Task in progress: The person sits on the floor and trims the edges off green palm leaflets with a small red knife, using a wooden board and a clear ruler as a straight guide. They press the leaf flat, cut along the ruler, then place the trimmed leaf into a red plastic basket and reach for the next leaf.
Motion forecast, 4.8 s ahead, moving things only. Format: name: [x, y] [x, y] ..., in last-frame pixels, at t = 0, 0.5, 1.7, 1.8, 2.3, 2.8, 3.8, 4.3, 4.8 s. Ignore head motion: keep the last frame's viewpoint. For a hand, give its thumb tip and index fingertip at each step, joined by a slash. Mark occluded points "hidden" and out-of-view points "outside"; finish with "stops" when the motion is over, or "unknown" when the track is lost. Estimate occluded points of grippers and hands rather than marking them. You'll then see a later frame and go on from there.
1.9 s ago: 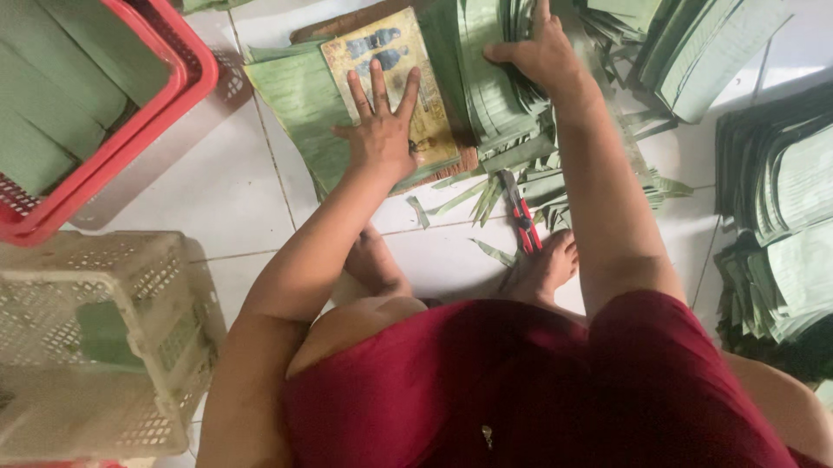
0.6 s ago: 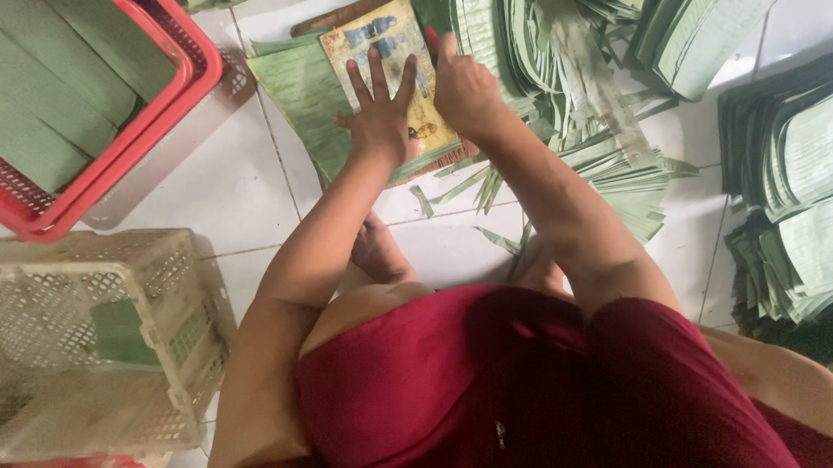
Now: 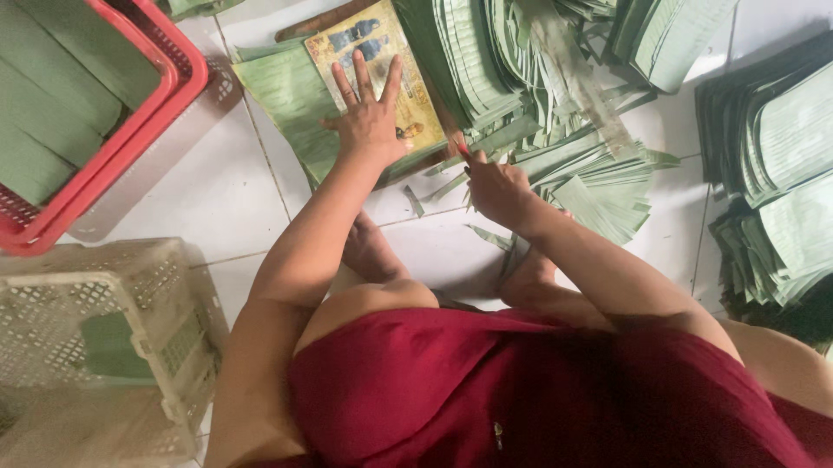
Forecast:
red utility knife: [461, 147] [479, 181] stops
bundle of narrow green leaf pieces: [469, 58] [470, 51] [464, 61] [462, 62] [459, 68] [498, 44] hidden hidden hidden
left hand: [408, 147]/[399, 56] [408, 146]/[410, 57] [409, 145]/[411, 57] [409, 146]/[410, 57] [407, 147]/[409, 55] [405, 147]/[407, 56] [411, 138]/[388, 52] [411, 140]/[390, 55] [404, 128]/[390, 53]
right hand: [473, 176]/[478, 158] [488, 34]/[505, 14] [458, 69]/[476, 6] [456, 70]/[477, 5] [447, 72]/[467, 32] [503, 42]/outside unknown

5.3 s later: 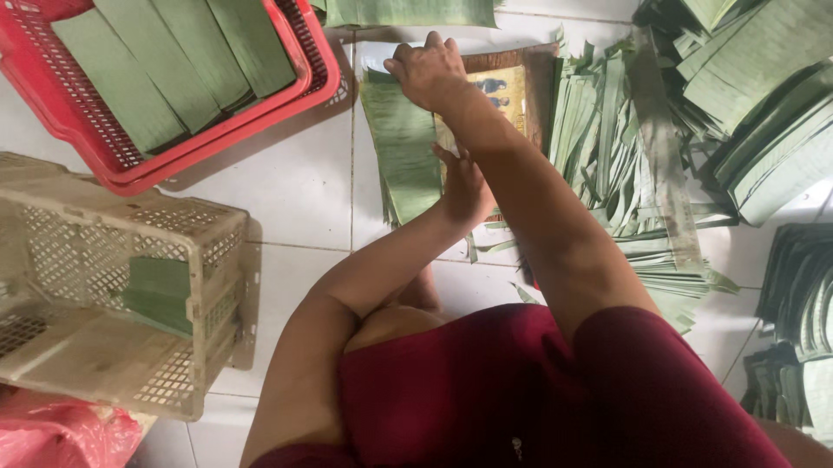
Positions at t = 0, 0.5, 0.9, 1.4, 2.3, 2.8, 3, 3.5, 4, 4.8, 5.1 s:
red utility knife: [534, 278] [534, 278] [534, 278] [534, 278] [534, 278] [534, 278] hidden hidden hidden [543, 243] [605, 209]
yellow printed template board: [492, 124] [492, 124] [486, 142] [490, 185] [434, 160] [432, 158] [477, 151] [472, 145] [471, 146] [467, 139] [467, 139]
wide stack of green leaf sheets: [416, 146] [416, 146] [414, 151] [426, 175] [485, 155] [480, 148] [426, 158] stops
left hand: [507, 173]/[494, 132] [494, 169]/[486, 125] [496, 160]/[498, 129] [500, 246]/[527, 235] [412, 175]/[408, 162] [402, 178]/[399, 165] [402, 177]/[399, 164] [399, 171]/[395, 163] [441, 156]/[422, 117] [466, 190]/[481, 118] [463, 190]/[480, 115]
right hand: [382, 61]/[397, 57] [361, 65]/[413, 80] [445, 119]/[411, 77] [464, 154]/[453, 127] [458, 228]/[450, 229] [444, 167]/[486, 145] [483, 161]/[523, 141] [480, 150]/[522, 131] [478, 150]/[518, 130] [532, 254]/[550, 247] [579, 205]/[612, 195]

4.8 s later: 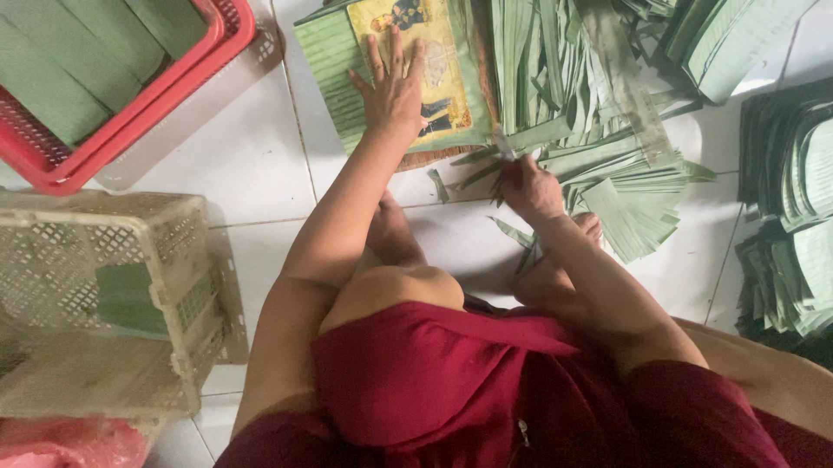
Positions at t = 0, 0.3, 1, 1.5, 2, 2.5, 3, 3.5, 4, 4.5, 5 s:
red utility knife: [509, 159] [559, 100] [461, 27] [455, 16] [471, 91] [497, 187] [460, 19] [453, 7] [477, 122] [493, 134] [455, 13]
left hand: [422, 124]/[419, 39] [418, 124]/[417, 37] [431, 134]/[416, 33] [425, 133]/[417, 36] [425, 132]/[417, 33] [428, 134]/[419, 32] [426, 129]/[418, 32] [426, 131]/[420, 34] [423, 127]/[417, 33] [428, 130]/[418, 35] [413, 107]/[419, 23]
right hand: [504, 180]/[521, 169] [538, 114]/[569, 95] [453, 47]/[470, 40] [446, 32]/[462, 23] [467, 114]/[480, 102] [493, 205]/[503, 191] [449, 42]/[456, 41] [441, 21]/[462, 14] [471, 141]/[487, 131] [486, 154]/[498, 145] [451, 42]/[450, 35]

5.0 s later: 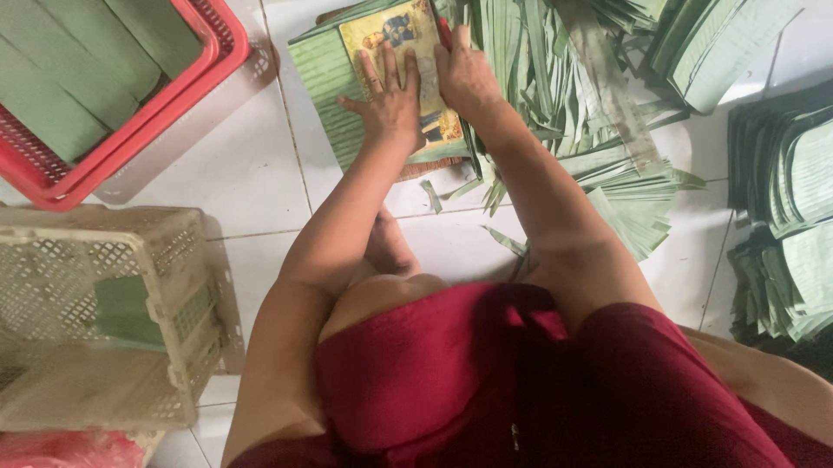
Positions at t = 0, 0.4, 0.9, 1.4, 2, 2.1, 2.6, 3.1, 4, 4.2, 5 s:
red utility knife: [444, 31] [453, 65] [491, 153] [472, 108] [567, 130] [571, 129] [557, 135] stops
yellow printed template board: [401, 77] [401, 77] [401, 77] [401, 77] [401, 77] [401, 77] [419, 60] hidden hidden hidden hidden
wide stack of green leaf sheets: [354, 92] [354, 92] [354, 92] [354, 92] [354, 92] [354, 92] [354, 92] [354, 92] [387, 87] [395, 81] [401, 73]
left hand: [405, 120]/[409, 40] [414, 139]/[408, 50] [419, 143]/[409, 50] [416, 142]/[408, 49] [423, 145]/[407, 49] [423, 145]/[405, 50] [384, 110]/[369, 66] [355, 72]/[365, 70] [356, 77]/outside [355, 94]/[304, 55] [387, 113]/[424, 93]
right hand: [441, 58]/[440, 52] [445, 81]/[453, 75] [484, 162]/[495, 151] [466, 121]/[470, 117] [544, 131]/[561, 127] [544, 125]/[567, 113] [452, 91]/[475, 73] outside [374, 163]/[379, 157] [417, 151]/[431, 133] [540, 85]/[550, 72]

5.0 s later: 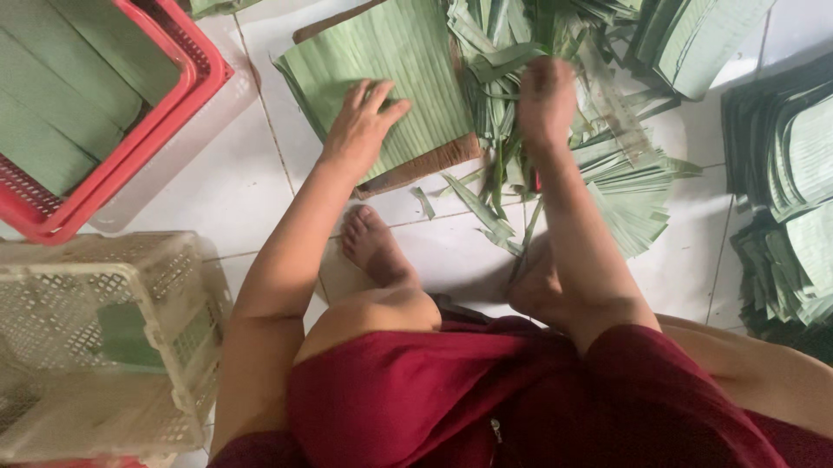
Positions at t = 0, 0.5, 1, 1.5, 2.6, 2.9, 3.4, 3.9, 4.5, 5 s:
red utility knife: [535, 179] [535, 179] [535, 179] [535, 179] [523, 98] [442, 73] [429, 47] [436, 56] [470, 172] [466, 136]
wide stack of green leaf sheets: [377, 86] [362, 93] stops
long clear ruler: [616, 94] [593, 66] [435, 128] [438, 127] [445, 127] stops
left hand: [373, 123]/[408, 100] [413, 135]/[429, 96] [420, 133]/[402, 57] [436, 148]/[418, 67] [435, 155]/[420, 64] [436, 152]/[421, 64] [436, 152]/[420, 69] [436, 150]/[422, 70] [435, 148]/[422, 63] [426, 149]/[423, 63]
right hand: [525, 83]/[534, 69] [607, 90]/[616, 77] [451, 144]/[449, 158] [450, 143]/[453, 156] [513, 114]/[532, 93] [437, 87]/[456, 70] [423, 64]/[439, 52] [423, 65]/[438, 45] [469, 181]/[490, 157] [472, 142]/[483, 127]

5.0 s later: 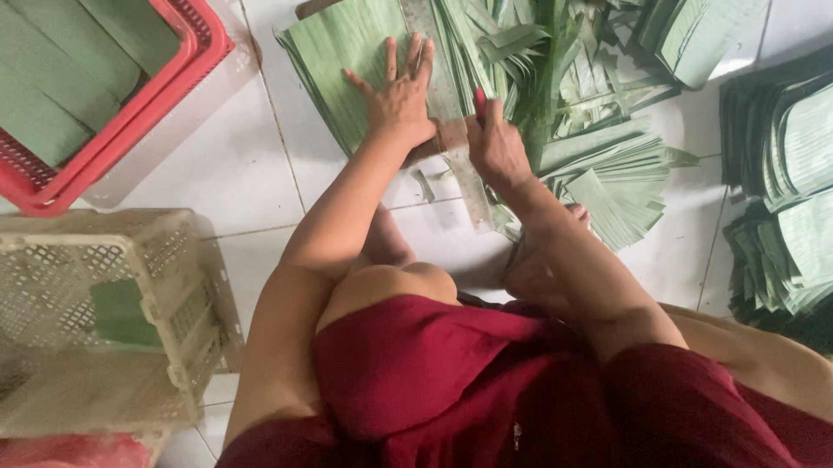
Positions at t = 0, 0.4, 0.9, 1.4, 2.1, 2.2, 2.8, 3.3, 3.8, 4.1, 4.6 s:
red utility knife: [479, 100] [438, 6] [483, 160] [461, 80] [512, 96] [494, 117] [451, 139] [478, 112] [486, 66] [487, 64] [484, 54]
long clear ruler: [449, 101] [449, 101] [449, 101] [449, 101] [449, 101] [449, 101] [412, 115] stops
left hand: [428, 131]/[427, 42] [439, 130]/[426, 48] [439, 130]/[428, 42] [421, 130]/[427, 43] [440, 129]/[427, 43] [442, 130]/[426, 41] [414, 120]/[374, 39] [403, 134]/[390, 65] [404, 134]/[411, 79] [405, 140]/[411, 80] [407, 145]/[410, 80]
right hand: [474, 124]/[486, 111] [428, 20]/[448, 9] [482, 181]/[492, 165] [455, 106]/[461, 103] [489, 118]/[500, 124] [471, 140]/[486, 134] [438, 165]/[442, 145] [454, 131]/[465, 124] [454, 93]/[471, 80] [464, 78]/[468, 80] [450, 73]/[472, 69]

